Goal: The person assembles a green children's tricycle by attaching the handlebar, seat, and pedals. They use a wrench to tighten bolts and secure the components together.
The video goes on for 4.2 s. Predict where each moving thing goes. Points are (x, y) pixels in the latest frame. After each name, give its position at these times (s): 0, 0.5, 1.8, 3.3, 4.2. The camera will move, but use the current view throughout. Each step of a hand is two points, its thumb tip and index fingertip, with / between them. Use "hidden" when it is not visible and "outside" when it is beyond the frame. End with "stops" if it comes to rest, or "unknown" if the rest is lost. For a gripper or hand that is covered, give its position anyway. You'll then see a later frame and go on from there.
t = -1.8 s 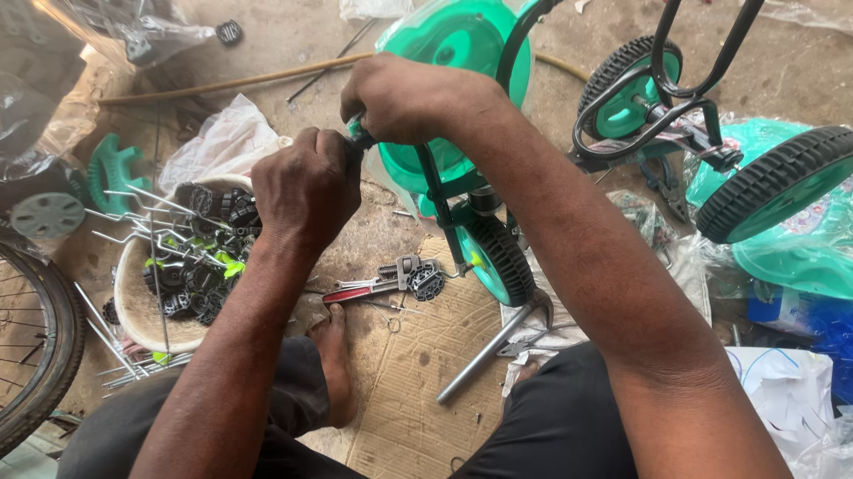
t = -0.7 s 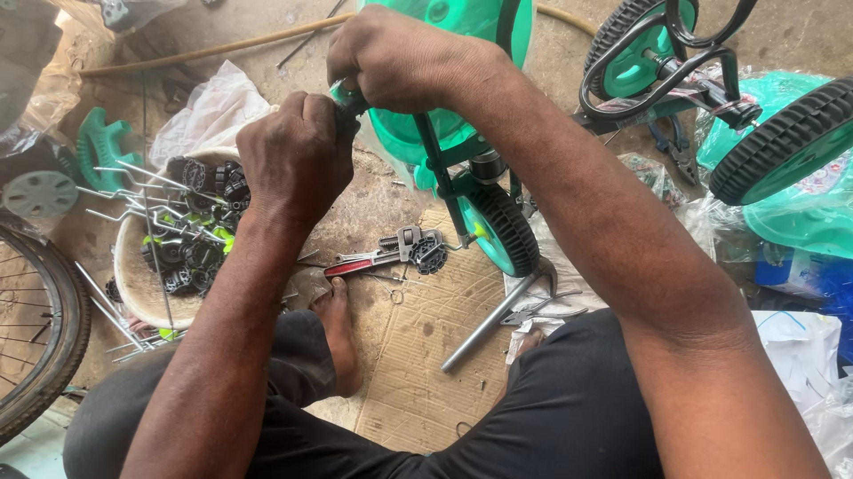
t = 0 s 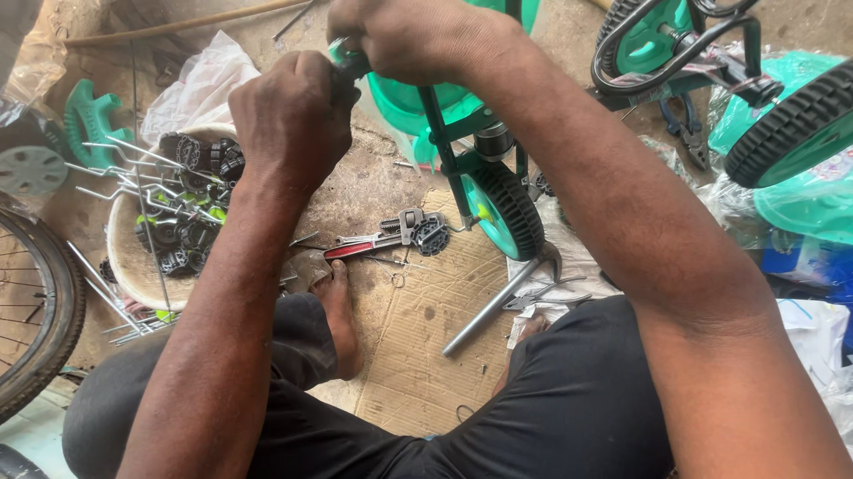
green children's tricycle: (546, 113) (552, 109) (583, 94) (533, 115) (508, 131)
black ribbed handlebar grip: (341, 82) (337, 83) (342, 67) hidden (298, 164)
left hand: (355, 82)/(322, 90) (356, 94)/(322, 94) (367, 97)/(362, 55) (341, 52)/(330, 102) (315, 83)/(314, 128)
right hand: (359, 39)/(348, 40) (359, 41)/(349, 47) (383, 33)/(370, 31) (387, 92)/(394, 83) (359, 121)/(377, 126)

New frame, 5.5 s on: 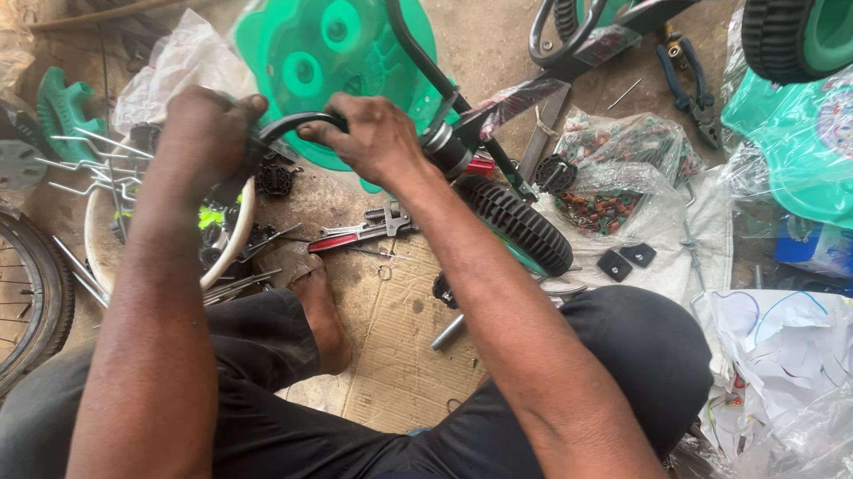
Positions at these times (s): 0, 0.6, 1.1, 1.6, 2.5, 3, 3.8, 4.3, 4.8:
green children's tricycle: (473, 126) (463, 129) (463, 129) (458, 133) (459, 134) (460, 135) (506, 125) (651, 95) (693, 107)
black ribbed handlebar grip: (240, 170) (236, 170) (234, 171) (230, 170) (249, 167) (249, 169) (281, 142) (511, 107) (528, 112)
left hand: (258, 99)/(250, 137) (258, 107)/(254, 141) (257, 118)/(256, 136) (250, 121)/(254, 138) (259, 116)/(263, 144) (257, 124)/(259, 146) (312, 156)/(308, 156) (492, 125)/(493, 106) (528, 143)/(510, 111)
right hand: (303, 137)/(333, 133) (291, 137)/(331, 140) (290, 141)/(330, 143) (289, 140)/(328, 140) (293, 141)/(332, 139) (295, 141)/(335, 139) (368, 54)/(380, 47) (632, 78)/(627, 55) (589, 130)/(589, 102)

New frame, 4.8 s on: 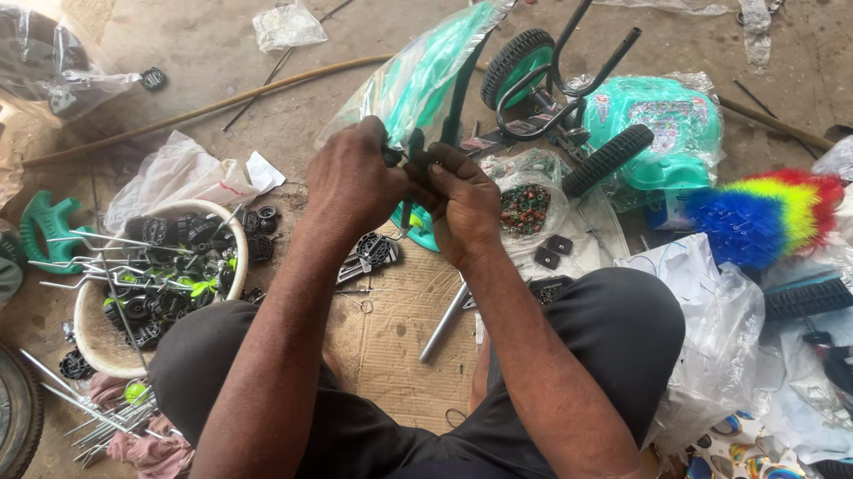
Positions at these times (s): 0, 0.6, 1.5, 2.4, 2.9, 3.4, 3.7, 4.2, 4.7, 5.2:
green children's tricycle: (486, 144) (482, 143) (474, 145) (467, 146) (470, 137) stops

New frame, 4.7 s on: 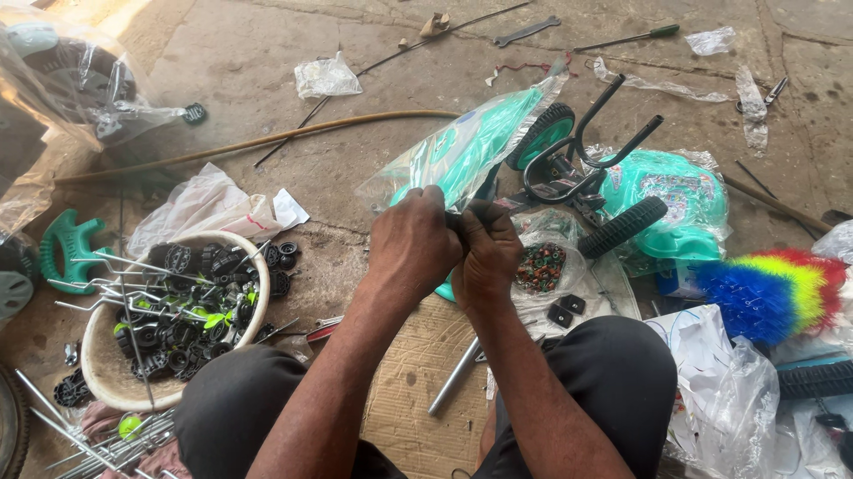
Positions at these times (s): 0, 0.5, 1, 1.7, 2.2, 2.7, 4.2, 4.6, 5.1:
right hand: (472, 214)/(472, 206) (470, 214)/(463, 208) (465, 221)/(464, 211) (462, 222)/(464, 213) (467, 213)/(462, 207) (452, 223)/(476, 182) (471, 221)/(461, 216) (466, 221)/(452, 219) (470, 223)/(455, 221)

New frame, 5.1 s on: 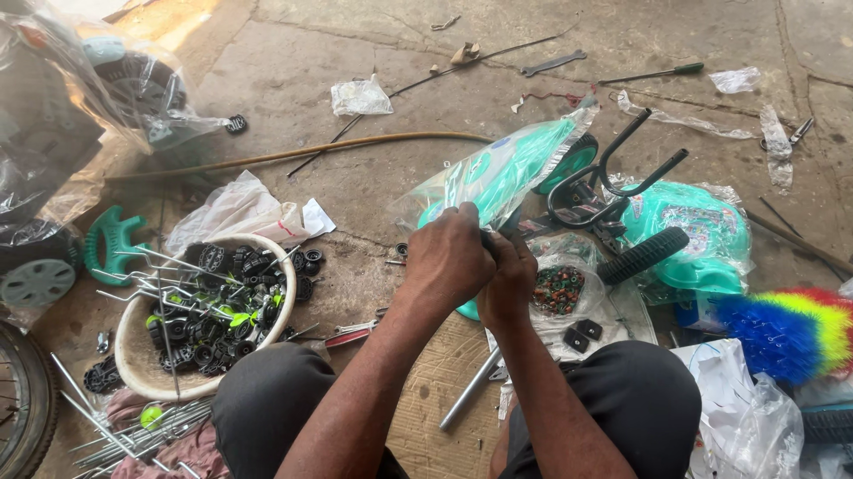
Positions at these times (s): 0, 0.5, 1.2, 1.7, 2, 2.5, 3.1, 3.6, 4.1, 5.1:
green children's tricycle: (526, 221) (518, 230) (524, 235) (520, 229) (496, 230) (455, 209) (406, 234) (417, 216) (416, 204) (420, 200)
black ribbed handlebar grip: hidden hidden (499, 252) (523, 218) (549, 192) (607, 190) (534, 212) (537, 194) (547, 187) (520, 114)
left hand: (481, 238)/(468, 229) (477, 252)/(466, 242) (494, 258)/(472, 237) (471, 221)/(461, 225) (390, 178)/(380, 178) (375, 195)/(367, 207) (322, 187)/(343, 186) (388, 226)/(352, 212) (350, 202)/(380, 196) (400, 269)/(386, 259)
right hand: (498, 238)/(484, 235) (478, 249)/(464, 250) (476, 263)/(486, 265) (493, 209)/(505, 205) (483, 201)/(491, 194) (467, 215)/(472, 183) (461, 241)/(454, 227) (529, 194)/(519, 194) (478, 200)/(489, 190) (455, 264)/(486, 234)

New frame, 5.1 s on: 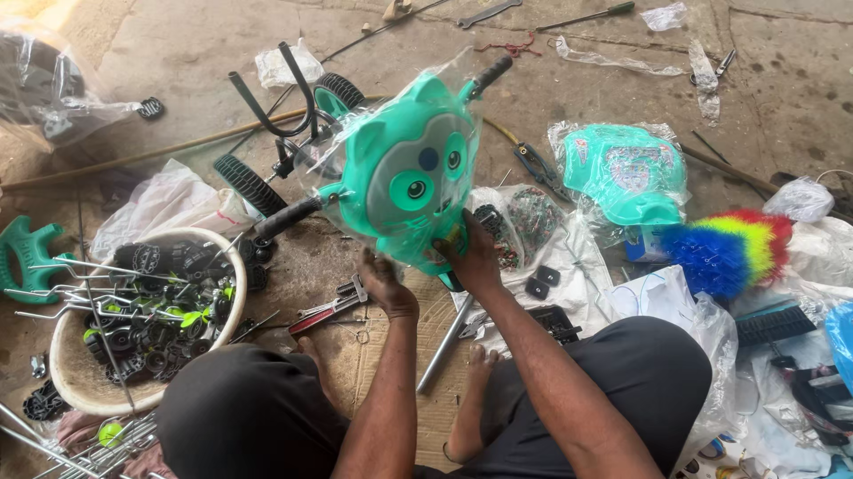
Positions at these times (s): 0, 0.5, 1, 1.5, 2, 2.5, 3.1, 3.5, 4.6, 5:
green children's tricycle: (393, 180) (376, 184) (365, 179) (353, 207) (354, 205) (367, 205) (376, 206) (375, 208) (384, 190) (389, 181)
black ribbed handlebar grip: (493, 72) (473, 76) hidden hidden hidden hidden hidden hidden hidden hidden
small metal fastener: hidden hidden hidden hidden hidden hidden (528, 256) (521, 257) (513, 300) (512, 307)
left hand: (381, 257)/(365, 245) (416, 253)/(403, 251) (477, 322)/(464, 320) (501, 322)/(491, 316) (495, 320)/(484, 314) (495, 323)/(484, 319) (496, 322)/(485, 313) (496, 322)/(484, 317) (515, 296)/(516, 307) (504, 304)/(507, 308)
right hand: (439, 244)/(467, 208) (466, 269)/(469, 231) (514, 278)/(511, 269) (505, 273)/(502, 269) (502, 270)/(502, 256) (507, 268)/(503, 263) (544, 256)/(540, 247) (517, 262)/(520, 250) (523, 308)/(522, 300) (518, 314)/(513, 302)

